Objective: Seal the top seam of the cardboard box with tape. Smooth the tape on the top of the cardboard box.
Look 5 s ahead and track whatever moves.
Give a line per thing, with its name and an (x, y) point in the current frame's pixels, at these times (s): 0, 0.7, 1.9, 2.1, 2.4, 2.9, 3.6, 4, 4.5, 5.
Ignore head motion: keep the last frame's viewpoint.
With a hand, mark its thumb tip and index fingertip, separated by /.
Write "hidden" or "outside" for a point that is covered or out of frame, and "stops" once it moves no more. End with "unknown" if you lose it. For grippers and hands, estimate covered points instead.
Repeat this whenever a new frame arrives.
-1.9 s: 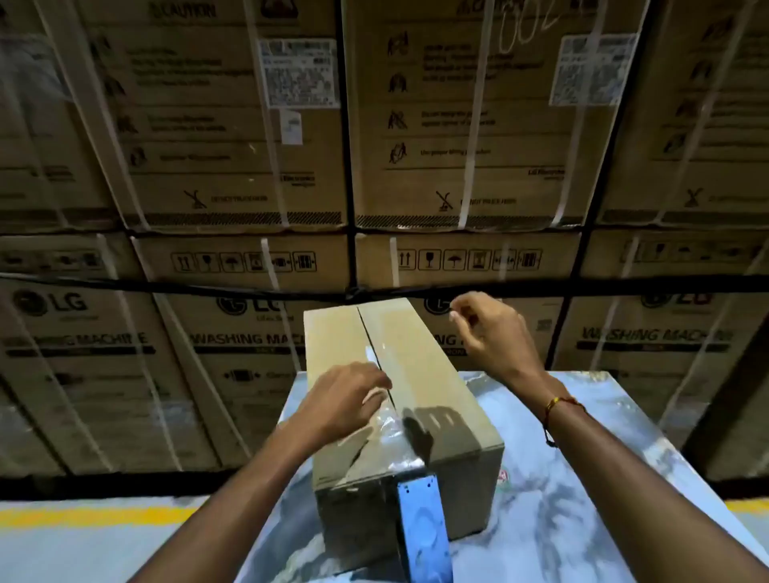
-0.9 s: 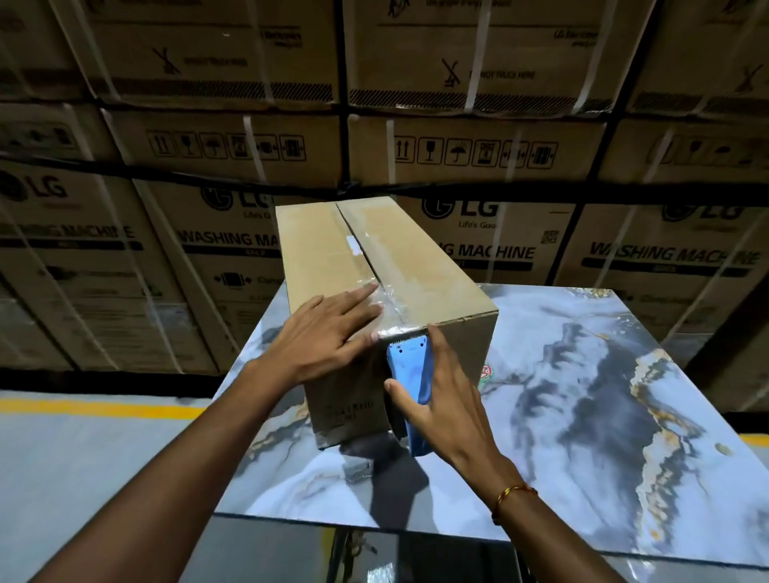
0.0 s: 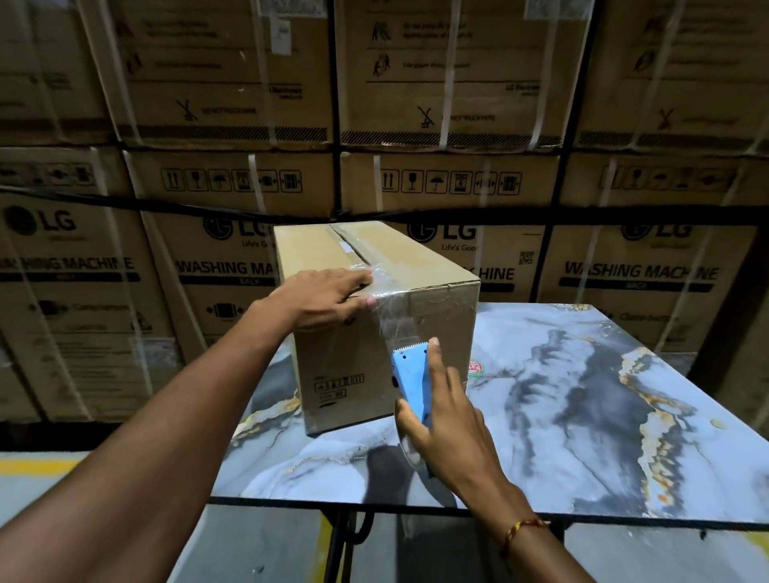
blue tape dispenser with tape roll: (416, 397) (418, 398) (474, 426) (479, 437) (485, 446) stops
left hand: (374, 301)/(368, 276) (390, 322)/(365, 282) (392, 326)/(368, 278) (394, 325)/(368, 276) (392, 324)/(368, 272) (390, 326)/(366, 277) (381, 331)/(366, 276) (382, 338)/(367, 277) (365, 288)/(356, 270) (349, 275)/(340, 281)
right hand: (400, 400)/(437, 334) (400, 381)/(413, 337) (449, 389)/(461, 385) (461, 400)/(467, 405) (468, 398)/(480, 422) (443, 341)/(441, 356) (389, 303)/(391, 336) (389, 315)/(406, 352) (406, 314)/(425, 310) (383, 296)/(396, 290)

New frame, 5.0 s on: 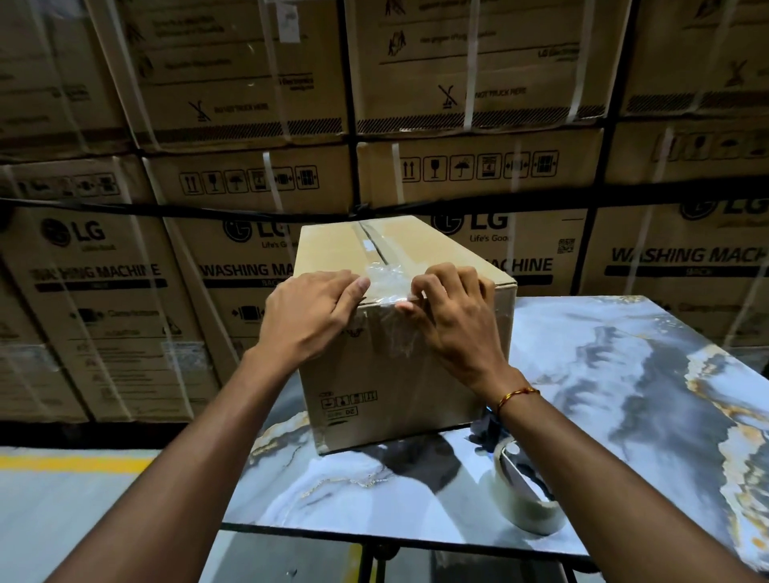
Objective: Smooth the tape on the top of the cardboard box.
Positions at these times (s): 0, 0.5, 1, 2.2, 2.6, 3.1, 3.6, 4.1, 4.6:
left hand: (364, 278)/(356, 285) (378, 288)/(361, 287) (397, 321)/(357, 290) (401, 322)/(366, 294) (381, 306)/(366, 296) (392, 280)/(404, 271) (395, 275)/(386, 272) (387, 316)/(361, 293) (400, 347)/(362, 292)
right hand: (403, 300)/(419, 293) (402, 341)/(420, 293) (422, 306)/(425, 290) (421, 327)/(427, 290) (424, 297)/(426, 290) (421, 302)/(427, 292) (429, 299)/(425, 292) (414, 309)/(429, 294) (412, 339)/(430, 291)

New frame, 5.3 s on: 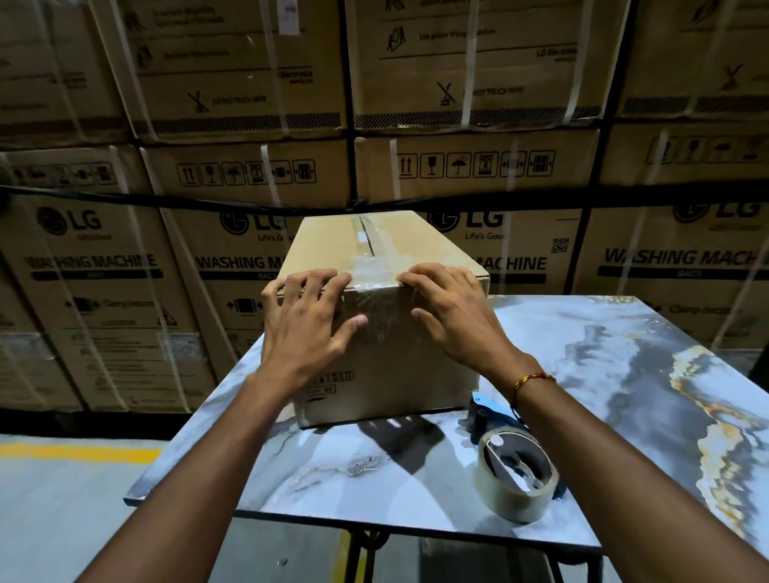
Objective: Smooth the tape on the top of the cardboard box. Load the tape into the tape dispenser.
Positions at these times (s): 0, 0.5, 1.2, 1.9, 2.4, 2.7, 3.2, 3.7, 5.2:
blue tape dispenser with tape roll: (512, 462) (512, 462) (520, 469) (480, 452) (468, 460) (466, 462) (461, 453) (460, 453) (457, 487)
left hand: (362, 315)/(346, 278) (345, 316)/(333, 268) (509, 471)/(481, 475) (444, 419)/(462, 407) (459, 420)/(450, 396) (461, 438)/(450, 393) (445, 412)/(448, 380) (441, 389)/(444, 375) (441, 511)/(444, 520)
right hand: (415, 311)/(403, 276) (427, 330)/(415, 296) (549, 443)/(551, 450) (567, 464)/(562, 460) (508, 506)/(494, 472) (495, 484)/(492, 476) (490, 491)/(497, 497) (490, 509)/(501, 527) (499, 522)/(493, 506)

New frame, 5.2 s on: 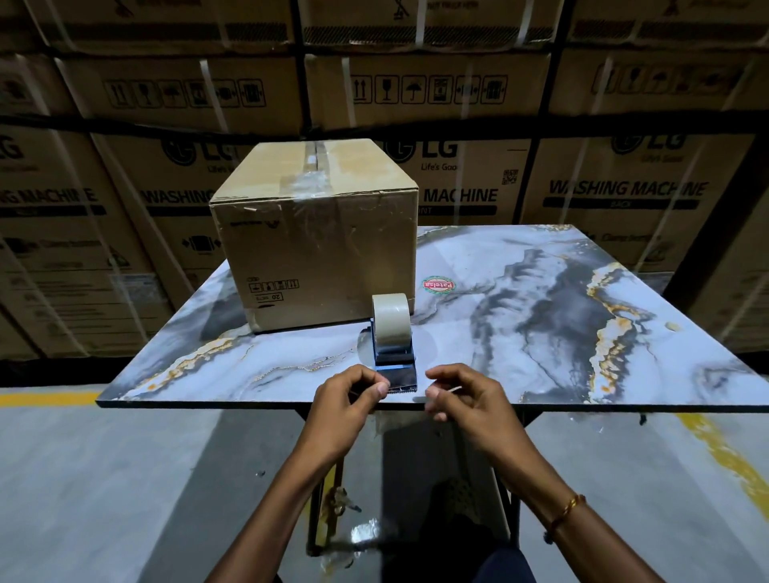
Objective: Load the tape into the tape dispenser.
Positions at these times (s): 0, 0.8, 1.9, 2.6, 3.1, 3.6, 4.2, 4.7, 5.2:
left hand: (384, 385)/(386, 391) (381, 395)/(379, 411) (391, 396)/(383, 412) (392, 399)/(385, 412) (391, 402)/(385, 411) (381, 409)/(352, 405) (380, 406)/(357, 396) (387, 411)/(366, 396) (387, 415)/(367, 398)
right hand: (431, 389)/(426, 377) (411, 407)/(412, 411) (409, 404)/(413, 410) (408, 409)/(416, 409) (407, 411)/(433, 390) (410, 410)/(432, 392) (399, 406)/(421, 391) (390, 408)/(417, 389) (428, 409)/(441, 392)

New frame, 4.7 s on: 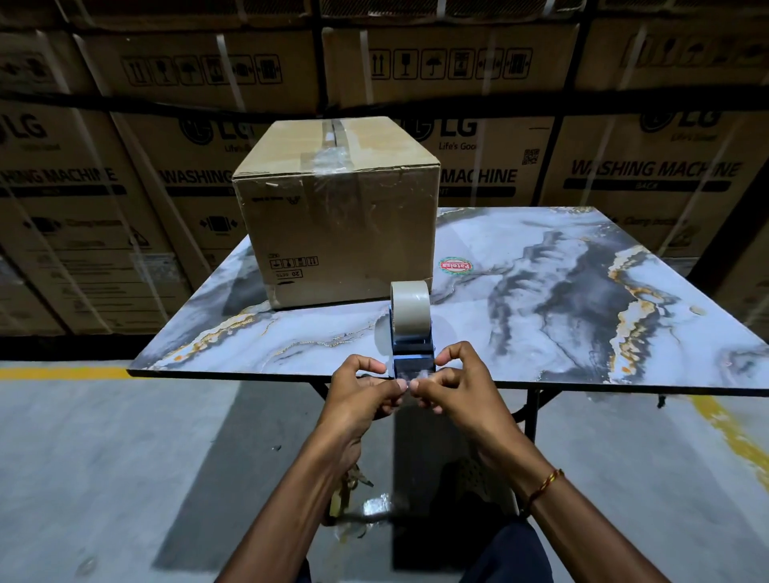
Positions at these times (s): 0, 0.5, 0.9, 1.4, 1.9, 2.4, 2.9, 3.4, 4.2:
blue tape dispenser with tape roll: (412, 331) (412, 331) (412, 331) (412, 331) (412, 331) (412, 331) (410, 334) (413, 346) (557, 321)
left hand: (406, 385)/(386, 370) (406, 389)/(386, 373) (406, 390)/(390, 374) (405, 394)/(394, 376) (402, 396)/(392, 380) (377, 387)/(382, 380) (397, 337)/(395, 333) (393, 364)/(396, 356) (532, 332)/(534, 332)
right hand: (409, 382)/(436, 365) (446, 385)/(459, 368) (429, 369)/(447, 358) (426, 381)/(440, 360) (438, 379)/(446, 366) (460, 367)/(464, 375) (426, 327)/(423, 326) (429, 342)/(429, 348) (577, 316)/(568, 325)

